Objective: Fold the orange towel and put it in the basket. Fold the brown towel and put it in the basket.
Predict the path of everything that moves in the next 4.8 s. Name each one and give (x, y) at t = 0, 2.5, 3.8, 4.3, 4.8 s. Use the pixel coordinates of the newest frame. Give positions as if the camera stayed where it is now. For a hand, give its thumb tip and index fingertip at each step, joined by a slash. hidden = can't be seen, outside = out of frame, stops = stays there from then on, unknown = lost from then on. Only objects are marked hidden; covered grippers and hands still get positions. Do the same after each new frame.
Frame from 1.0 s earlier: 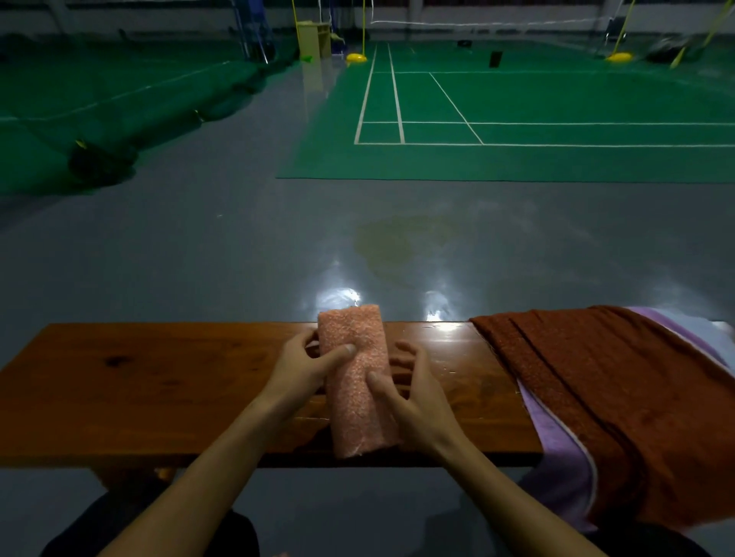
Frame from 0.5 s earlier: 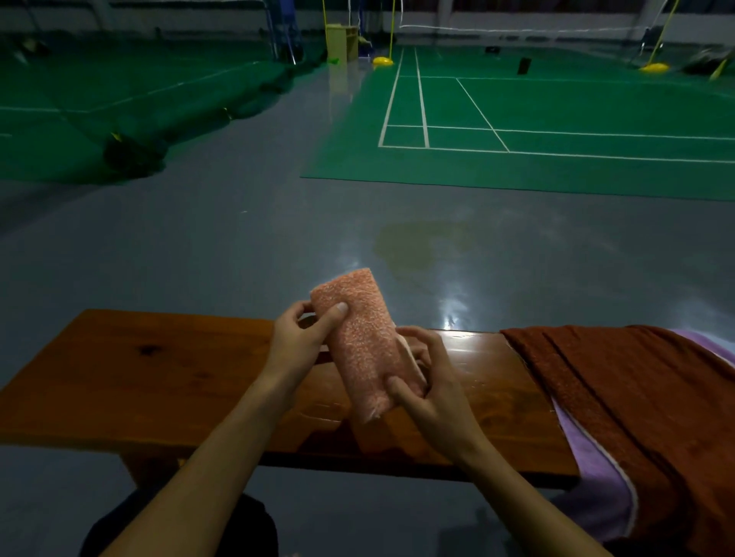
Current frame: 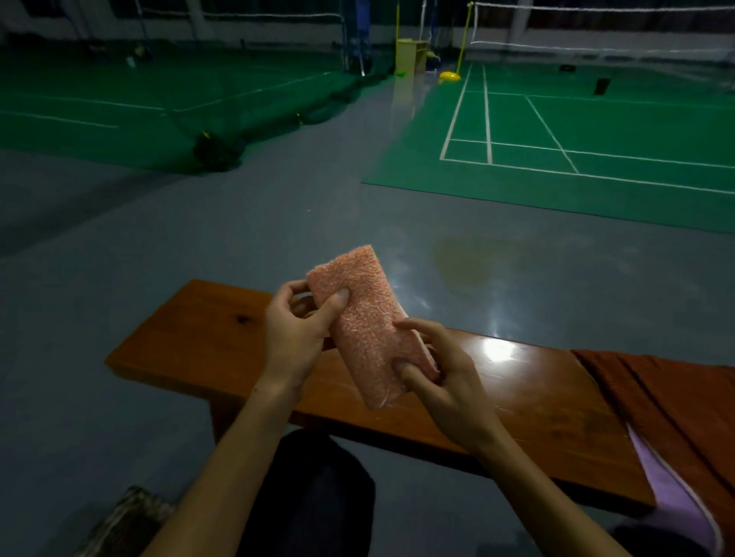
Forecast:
light orange towel: (369, 325) outside hidden hidden hidden
brown towel with white trim: (680, 425) (680, 425) (680, 425) outside outside
left hand: (343, 291)/(322, 284) outside (566, 378)/(552, 387) (657, 424)/(641, 441) (657, 417)/(645, 424)
right hand: (402, 360)/(401, 323) outside (605, 430)/(605, 428) (701, 450)/(722, 449) outside

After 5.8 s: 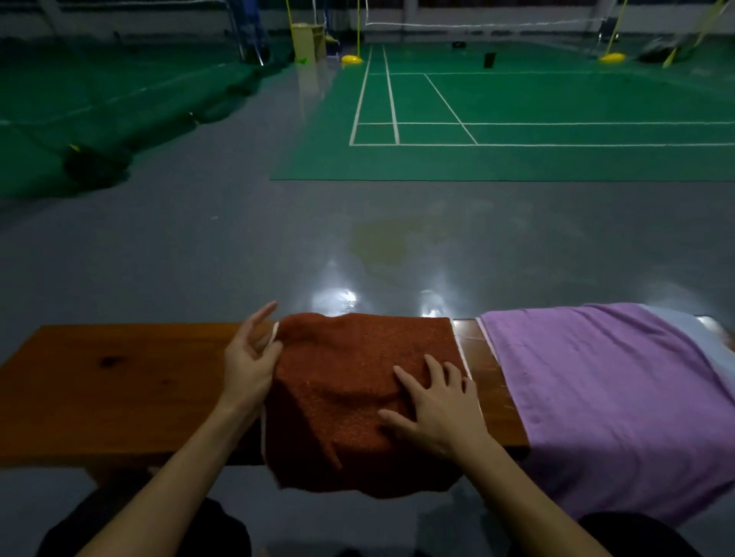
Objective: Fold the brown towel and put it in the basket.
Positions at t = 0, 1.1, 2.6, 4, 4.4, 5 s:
brown towel with white trim: (365, 400) (352, 410) (349, 397) (355, 391) (355, 398) (356, 398)
left hand: (278, 352)/(278, 315) (260, 368)/(272, 341) (239, 307)/(235, 307) (283, 299)/(271, 306) (287, 318)/(278, 309) (339, 404)/(327, 357)
right hand: (383, 409)/(398, 361) (450, 375)/(429, 349) (470, 322)/(476, 326) (432, 294)/(442, 317) (431, 311)/(435, 305) (371, 400)/(384, 359)

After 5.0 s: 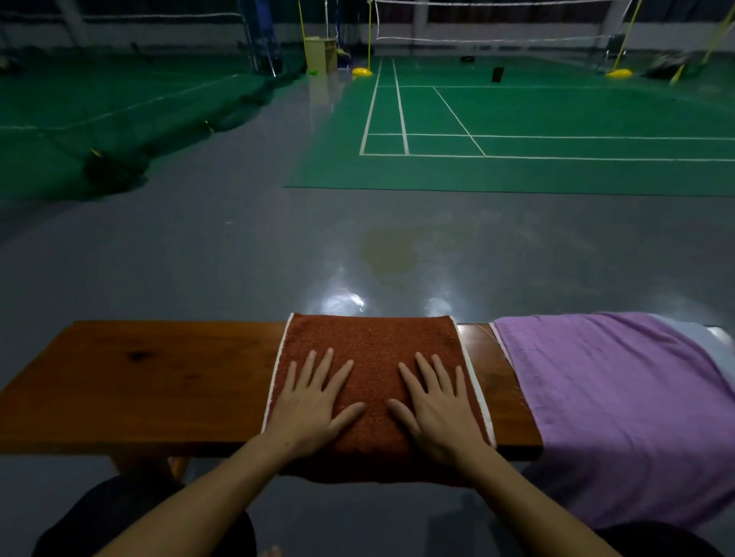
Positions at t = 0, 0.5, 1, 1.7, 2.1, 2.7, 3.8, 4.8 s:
brown towel with white trim: (374, 396) (374, 396) (373, 393) (375, 392) (373, 397) (360, 396) (360, 385) (417, 333)
left hand: (360, 401)/(348, 356) (366, 395)/(355, 360) (404, 382)/(400, 365) (441, 382)/(459, 359) (426, 372)/(425, 365) (382, 340)/(371, 335) (360, 341)/(336, 334) (364, 251)/(365, 239)
right hand: (393, 397)/(403, 359) (457, 394)/(467, 376) (458, 403)/(481, 418) (453, 404)/(442, 385) (450, 424)/(448, 408) (423, 399)/(422, 393) (421, 346)/(420, 337) (475, 270)/(479, 272)

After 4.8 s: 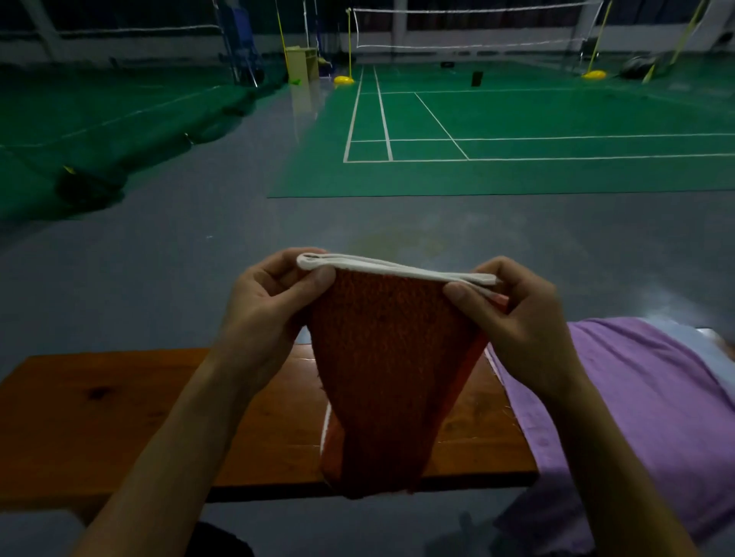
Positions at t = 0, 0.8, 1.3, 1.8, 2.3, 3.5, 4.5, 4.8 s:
brown towel with white trim: (390, 368) (392, 454) (370, 429) (369, 433) (364, 433) (378, 409) stops
left hand: (328, 277)/(330, 263) (336, 354)/(334, 358) (329, 325)/(328, 326) (322, 328)/(312, 317) (355, 439)/(355, 401) (354, 459)/(352, 424) (368, 452)/(362, 394) (356, 459)/(353, 401)
right hand: (452, 292)/(458, 294) (432, 341)/(429, 345) (412, 353)/(414, 332) (407, 329)/(417, 320) (358, 448)/(369, 409) (415, 444)/(436, 455) (383, 445)/(397, 395) (403, 454)/(412, 402)

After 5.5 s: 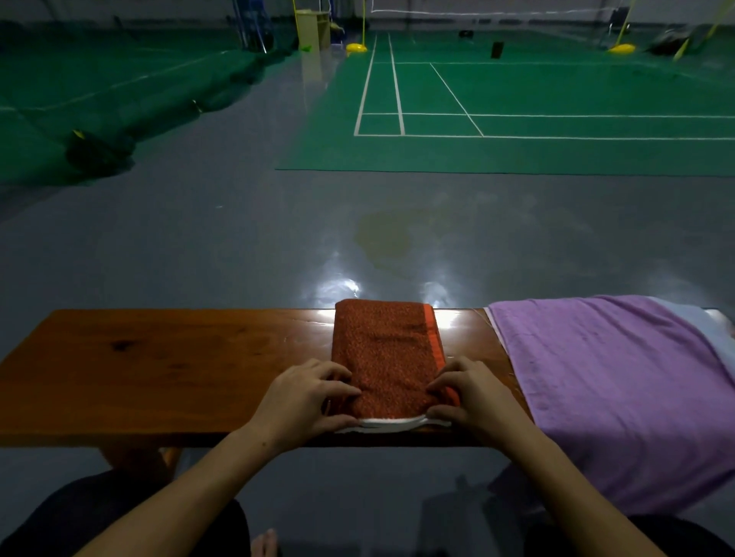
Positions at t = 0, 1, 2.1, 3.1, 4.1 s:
left hand: (357, 418)/(361, 387) (349, 383)/(346, 380) (352, 333)/(359, 320) (352, 324)/(335, 325) (367, 363)/(364, 332)
right hand: (423, 412)/(425, 387) (424, 379)/(430, 377) (432, 346)/(431, 340) (431, 331)/(453, 333) (425, 366)/(433, 350)

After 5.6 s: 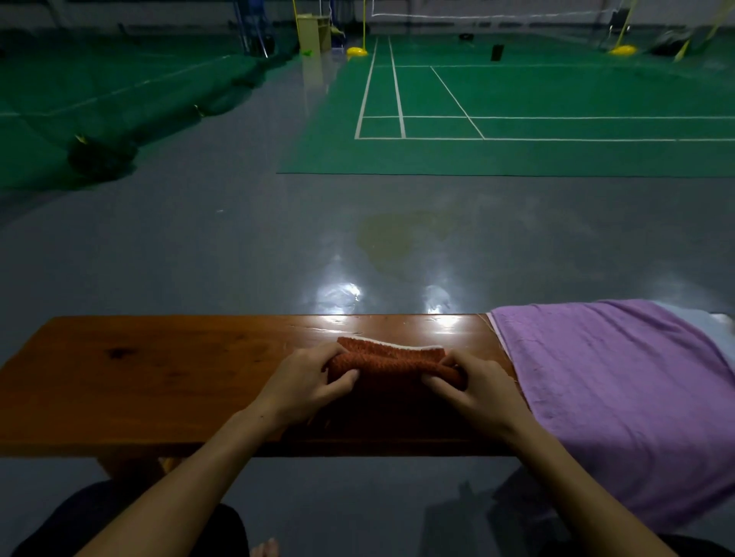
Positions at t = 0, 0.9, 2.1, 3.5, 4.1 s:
brown towel with white trim: (393, 377) (389, 383) (369, 383) (107, 412) outside
left hand: (357, 370)/(349, 367) (376, 383)/(373, 342) (371, 345)/(361, 348) (54, 374)/(52, 379) outside
right hand: (427, 375)/(439, 373) (407, 361)/(421, 347) (384, 381)/(398, 383) (158, 418)/(126, 401) outside

